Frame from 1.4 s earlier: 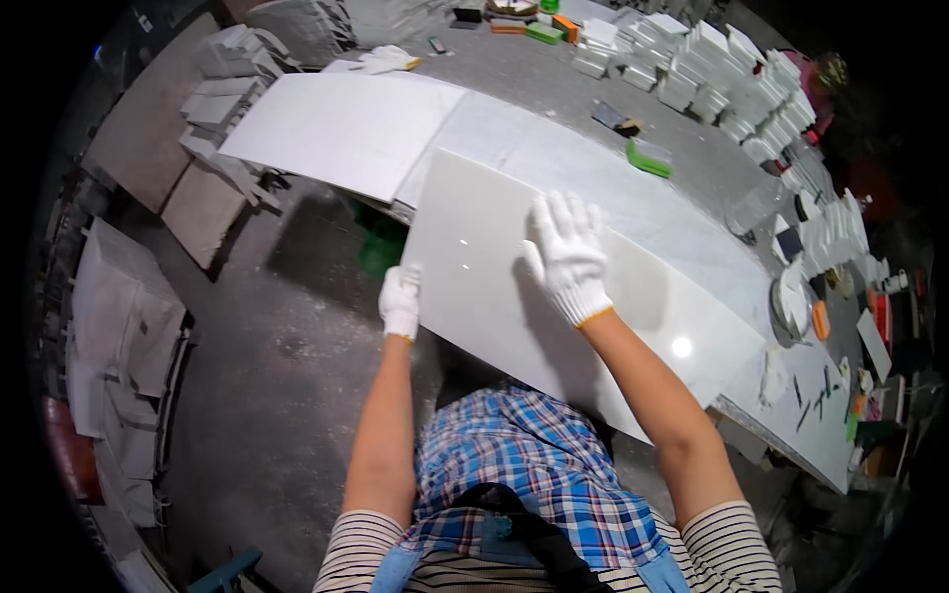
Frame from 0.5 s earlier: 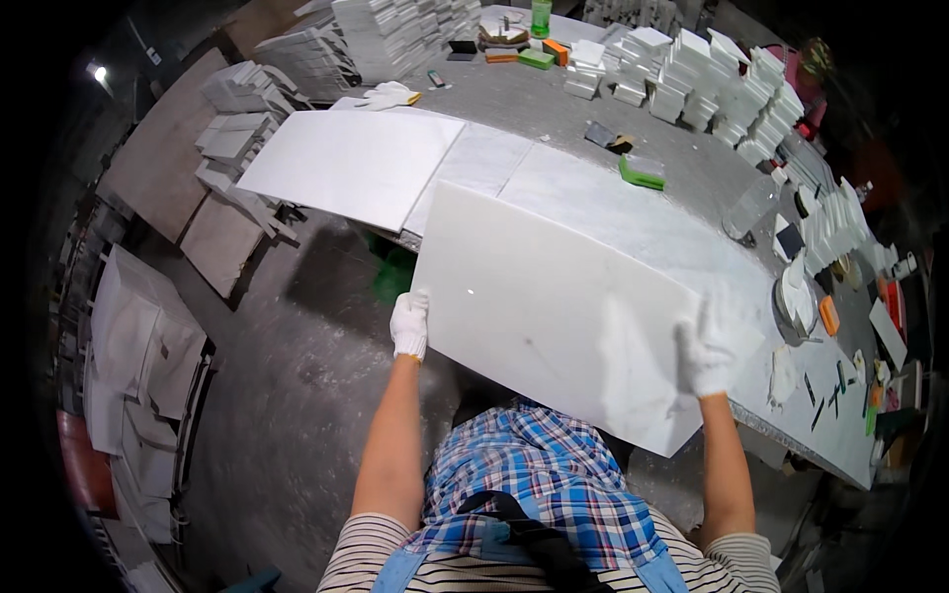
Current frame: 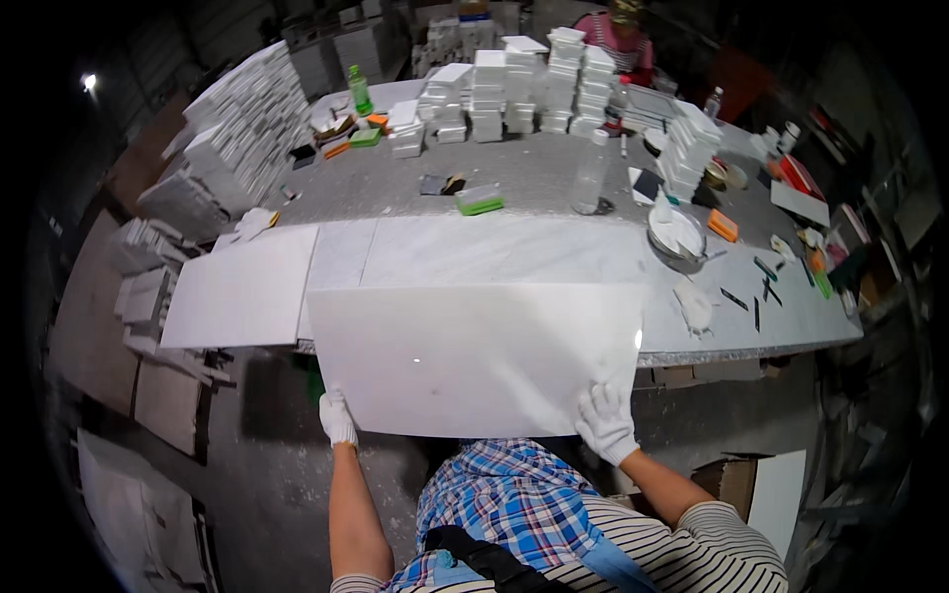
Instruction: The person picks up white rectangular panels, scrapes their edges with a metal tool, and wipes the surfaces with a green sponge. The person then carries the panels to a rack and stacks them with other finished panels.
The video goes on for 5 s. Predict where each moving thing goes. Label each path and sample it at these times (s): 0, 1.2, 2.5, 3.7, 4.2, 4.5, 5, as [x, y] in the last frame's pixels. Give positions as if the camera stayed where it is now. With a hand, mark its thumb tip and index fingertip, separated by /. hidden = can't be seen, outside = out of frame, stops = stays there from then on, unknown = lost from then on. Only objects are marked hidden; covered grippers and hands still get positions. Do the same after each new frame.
white rectangular marble panel: [477, 360] [463, 357] [458, 345] [281, 511] [264, 530] [240, 507] [218, 536]
left hand: [335, 386]/[340, 393] [350, 432]/[351, 445] [341, 353]/[344, 363] outside outside outside outside
right hand: [584, 422]/[588, 396] [629, 291]/[622, 283] [634, 284]/[622, 277] [246, 337]/[257, 354] [177, 404]/[194, 408] [170, 393]/[182, 400] [149, 441]/[161, 445]

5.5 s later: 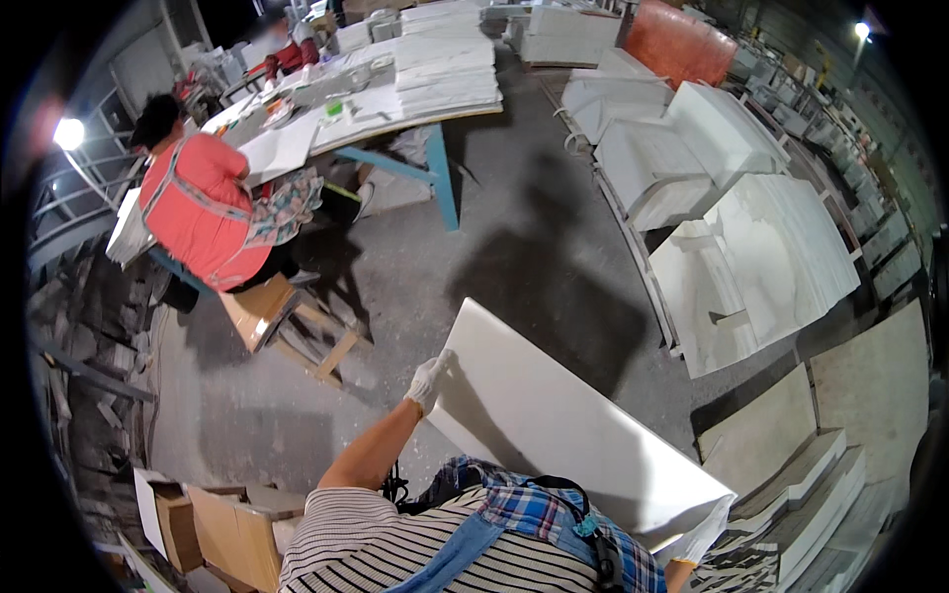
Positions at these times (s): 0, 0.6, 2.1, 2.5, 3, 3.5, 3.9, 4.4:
white rectangular marble panel: [560, 430] [647, 275] [620, 119] [603, 97] [579, 67] [557, 45] [547, 35] [550, 25]
left hand: [448, 351]/[453, 364] [513, 239]/[516, 260] [543, 105]/[538, 120] [526, 93]/[523, 107] [509, 70]/[512, 82] [504, 48]/[502, 55] [502, 32]/[501, 38] [509, 23]/[507, 29]
right hand: [728, 499]/[723, 494] [772, 282]/[757, 282] [704, 124]/[697, 130] [676, 95]/[674, 103] [643, 57]/[643, 64] [611, 39]/[607, 43] [599, 32]/[600, 38] [596, 25]/[594, 27]

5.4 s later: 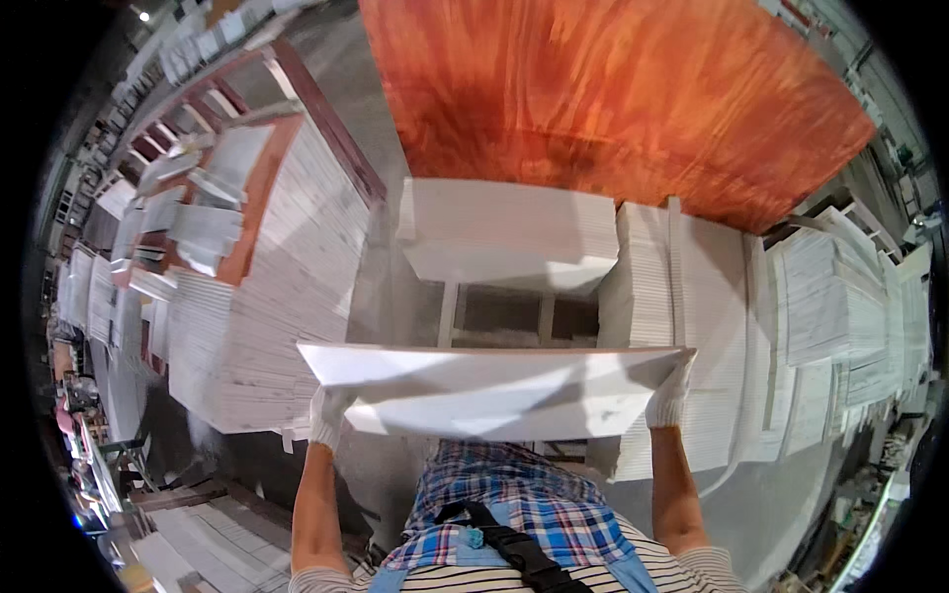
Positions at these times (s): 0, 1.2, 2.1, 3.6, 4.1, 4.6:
white rectangular marble panel: [500, 390] [495, 352] [490, 349] [516, 286] [521, 273] [521, 273]
left hand: [353, 395]/[346, 385] [394, 339]/[392, 342] [431, 335]/[439, 334] [454, 262]/[458, 266] [478, 320]/[477, 325] [500, 398]/[496, 403]
right hand: [698, 352]/[687, 349] [627, 322]/[610, 324] [596, 355]/[593, 352] [603, 285]/[596, 286] [589, 347]/[585, 350] [593, 493]/[589, 493]

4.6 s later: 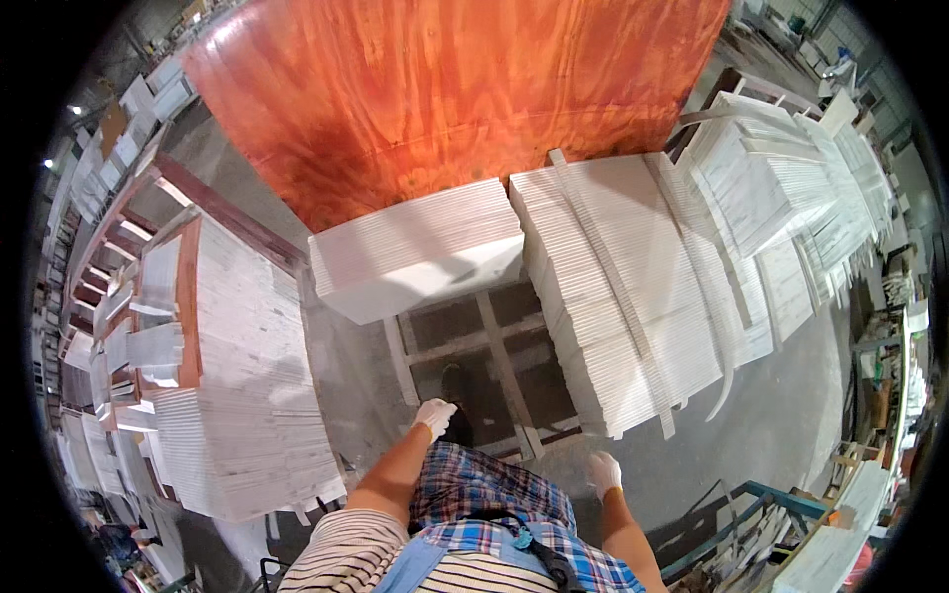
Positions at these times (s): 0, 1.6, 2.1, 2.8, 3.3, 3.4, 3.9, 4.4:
white rectangular marble panel: [430, 283] [430, 283] [430, 283] [444, 292] [442, 317] [444, 321] [445, 362] [465, 406]
left hand: [454, 406]/[452, 412] [531, 280]/[529, 277] [495, 275]/[493, 281] [424, 271]/[433, 293] [392, 316]/[403, 320] [396, 329]/[403, 330] [392, 347]/[394, 349] [432, 380]/[435, 383]
right hand: [591, 460]/[588, 461] [523, 302]/[526, 297] [527, 260]/[537, 264] [517, 254]/[531, 254] [511, 278]/[506, 289] [511, 292]/[505, 299] [520, 361]/[512, 366] [547, 454]/[540, 453]

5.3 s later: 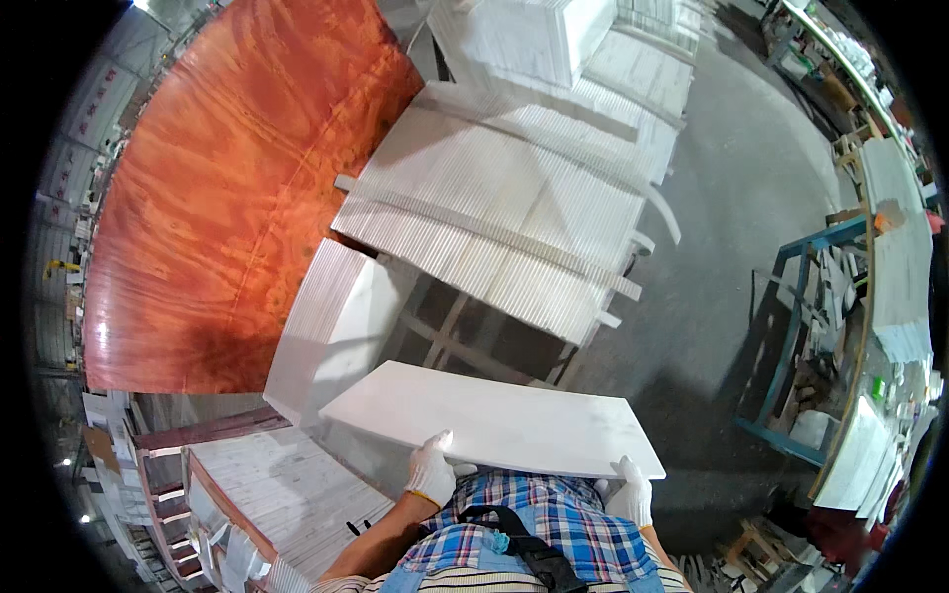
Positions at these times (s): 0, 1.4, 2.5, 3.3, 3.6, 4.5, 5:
white rectangular marble panel: [501, 421] [578, 191] [584, 211] [569, 240] stops
white rectangular marble panel: [360, 338] [360, 338] [360, 338] [360, 338] [360, 338] [360, 338] [351, 355]
left hand: [445, 433]/[453, 432] [546, 204]/[549, 204] [572, 254]/[585, 251] [576, 287]/[594, 297] [485, 333]/[503, 339] [348, 439]/[360, 437] [312, 428]/[311, 431]
right hand: [627, 457]/[618, 454] [673, 135]/[668, 137] [675, 182]/[668, 185] [666, 232]/[665, 236] [662, 247]/[668, 242] [379, 270]/[384, 259] [390, 263]/[390, 248]

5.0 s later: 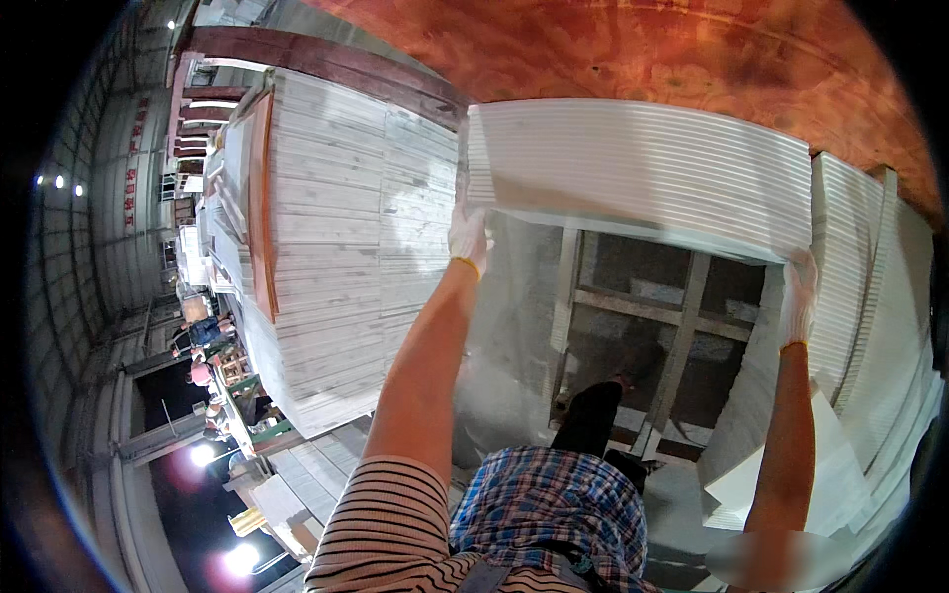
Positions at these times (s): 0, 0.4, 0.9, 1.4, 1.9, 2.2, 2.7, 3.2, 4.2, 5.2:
white rectangular marble panel: [638, 233] [644, 238] [648, 260] [651, 258] [618, 311] [577, 348] [630, 372] outside outside hidden
left hand: [483, 211]/[475, 203] [477, 200]/[475, 202] [441, 228]/[459, 227] [455, 219]/[482, 214] [447, 282]/[436, 274] [406, 294]/[396, 291] [324, 183]/[347, 167] [291, 173]/[400, 84] [854, 470]/[855, 466] unknown
right hand: [790, 263]/[805, 248] [774, 284]/[797, 266] [773, 298]/[779, 283] [769, 283]/[768, 272] [752, 330]/[747, 324] [729, 383]/[733, 366] [775, 587]/[807, 557] outside outside unknown

